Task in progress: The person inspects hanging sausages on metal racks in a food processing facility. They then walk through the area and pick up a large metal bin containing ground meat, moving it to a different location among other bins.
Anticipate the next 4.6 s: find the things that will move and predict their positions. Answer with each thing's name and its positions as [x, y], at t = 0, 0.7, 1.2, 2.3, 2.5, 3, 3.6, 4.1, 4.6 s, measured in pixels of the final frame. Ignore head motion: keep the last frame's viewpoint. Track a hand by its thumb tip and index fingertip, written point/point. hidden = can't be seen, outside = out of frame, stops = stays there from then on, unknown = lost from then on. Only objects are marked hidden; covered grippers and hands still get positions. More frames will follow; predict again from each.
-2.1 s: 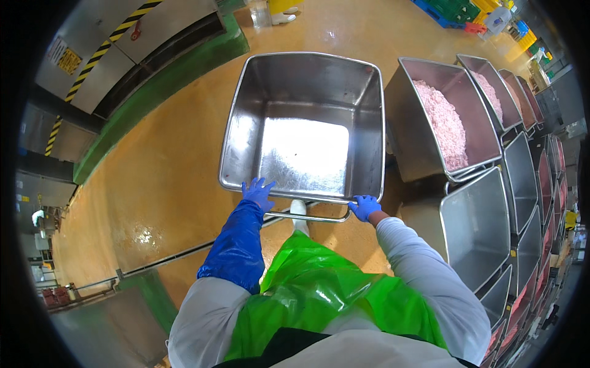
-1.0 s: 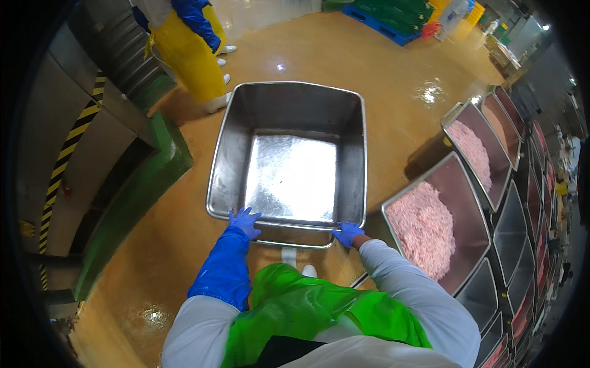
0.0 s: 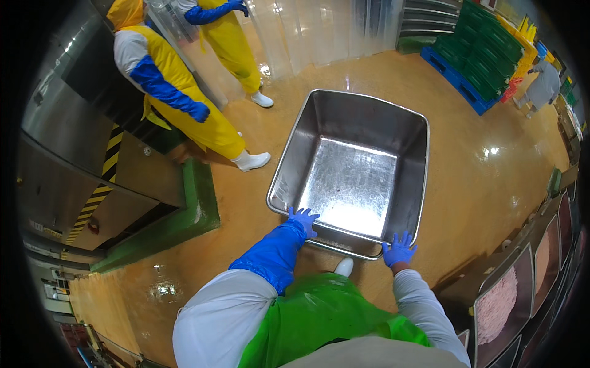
empty stainless steel wheeled bin: [351, 168] [365, 95] [364, 60] [327, 25] [322, 24] [315, 18] [308, 13] [302, 9] [295, 5]
clear plastic strip curtain: [318, 32] [318, 32] [318, 32] [318, 32] outside outside [348, 8] hidden hidden
left hand: [315, 234]/[317, 214] [354, 143]/[349, 137] [362, 95]/[359, 94] [329, 41]/[326, 43] [327, 38]/[324, 40] [317, 30]/[315, 32] [310, 24]/[308, 26] [303, 18]/[302, 18] [295, 12]/[295, 12]

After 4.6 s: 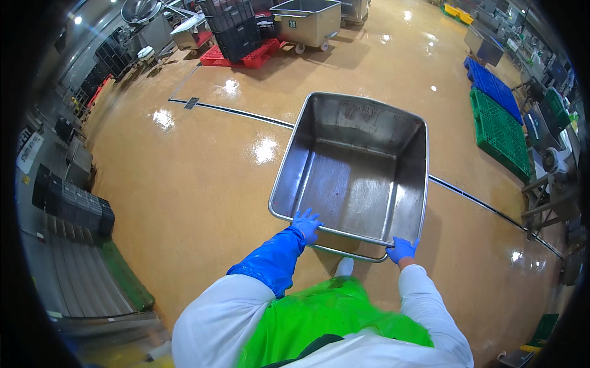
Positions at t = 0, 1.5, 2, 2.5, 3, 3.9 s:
empty stainless steel wheeled bin: [353, 168] [391, 43] [396, 26] [399, 17] [402, 10] [404, 1]
right hand: [387, 253]/[396, 240] [410, 65]/[417, 69] [412, 45]/[417, 48] [414, 33]/[418, 36] [415, 23]/[418, 26] [415, 10]/[418, 13]

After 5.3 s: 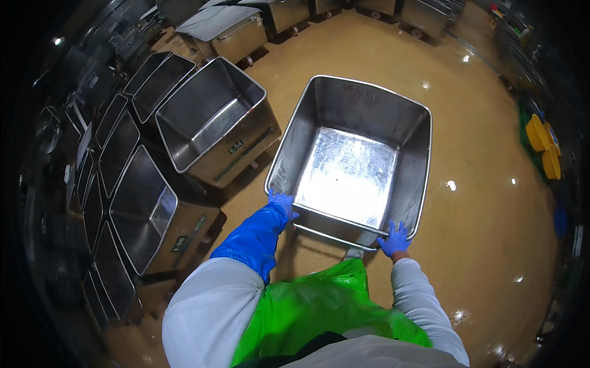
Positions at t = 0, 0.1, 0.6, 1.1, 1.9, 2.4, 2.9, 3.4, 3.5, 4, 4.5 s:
empty stainless steel wheeled bin: [353, 155] [354, 143] [353, 89] [327, 66] [293, 55] [286, 42] [280, 47] stops
left hand: [297, 215]/[291, 200] [306, 207]/[300, 193] [355, 148]/[348, 135] [348, 105]/[344, 104] [325, 56]/[314, 52] [334, 23]/[326, 23] [320, 19]/[313, 21] [304, 7]/[299, 8] [303, 2]/[298, 2] outside [300, 1]/[295, 2]
right hand: [379, 241]/[393, 221] [391, 222]/[402, 202] [422, 128]/[430, 111] [482, 184]/[486, 191] [432, 63]/[434, 66] [441, 70]/[444, 75] [413, 25]/[415, 29] [368, 5]/[369, 8] [372, 7]/[374, 10] [348, 4]/[351, 8] outside

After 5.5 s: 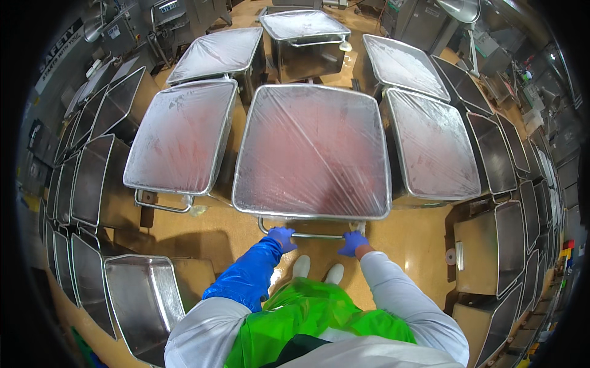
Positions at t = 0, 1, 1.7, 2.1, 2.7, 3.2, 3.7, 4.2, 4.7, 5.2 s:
plastic-covered steel bin of ground meat: [313, 153] [310, 173] [312, 213] [313, 253] [318, 311] [325, 355] [328, 355] [320, 363] [329, 341] [309, 362]
left hand: [295, 246]/[292, 232] [289, 262]/[283, 257] [299, 308]/[293, 301] [303, 340]/[297, 334] outside outside outside outside outside outside
right hand: [340, 250]/[346, 235] [365, 253]/[368, 241] [374, 291]/[376, 282] [374, 326]/[376, 318] [374, 364]/[375, 357] outside outside/[401, 365] [396, 358]/[400, 354] [416, 330]/[421, 323] [396, 324]/[397, 315]

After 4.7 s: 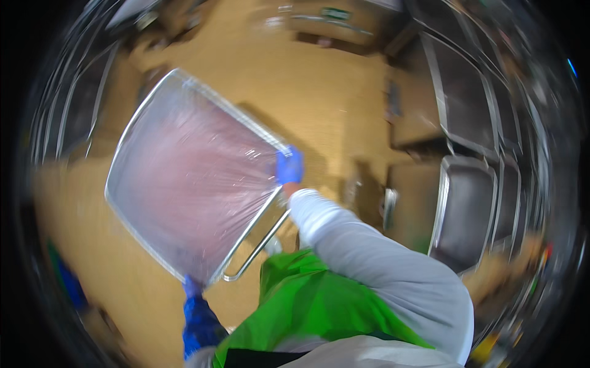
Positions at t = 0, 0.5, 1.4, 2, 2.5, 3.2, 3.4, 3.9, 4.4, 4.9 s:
plastic-covered steel bin of ground meat: [194, 179] [163, 205] [129, 209] [112, 233] [102, 252] [87, 260] [82, 261] [69, 263] [62, 260] [55, 257]
left hand: [202, 279]/[191, 275] [208, 302]/[216, 307] [194, 270]/[202, 273] [164, 285]/[174, 288] [143, 304]/[152, 307] [127, 313]/[135, 316] [118, 311]/[125, 314] [97, 306]/[102, 307] [84, 299]/[88, 301] [70, 291]/[74, 293]
right hand: [280, 153]/[290, 148] [232, 125]/[240, 120] [136, 113]/[141, 108] [107, 143]/[110, 138] [98, 166]/[101, 160] [82, 192]/[85, 186] [78, 197]/[81, 192] [64, 208]/[67, 206] [59, 216]/[60, 214] [51, 220]/[52, 219]

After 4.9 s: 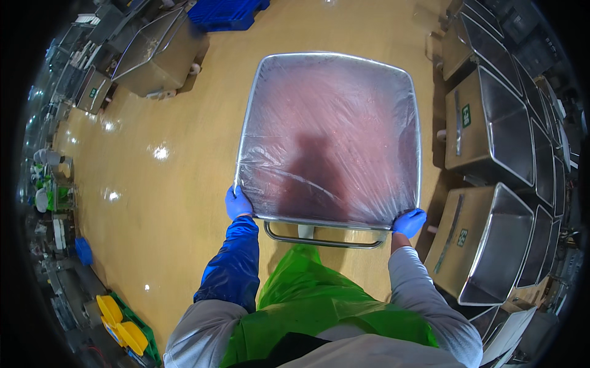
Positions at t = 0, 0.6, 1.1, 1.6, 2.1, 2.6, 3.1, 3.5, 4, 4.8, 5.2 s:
plastic-covered steel bin of ground meat: [330, 141] [342, 42] [349, 2] outside outside outside outside outside outside outside outside
left hand: [237, 187]/[235, 187] [264, 67]/[259, 70] [289, 11]/[285, 15] outside outside outside outside outside outside outside outside
right hand: [417, 210]/[416, 212] [416, 99]/[417, 102] [409, 40]/[413, 44] [406, 6]/[408, 8] outside outside outside outside outside outside outside

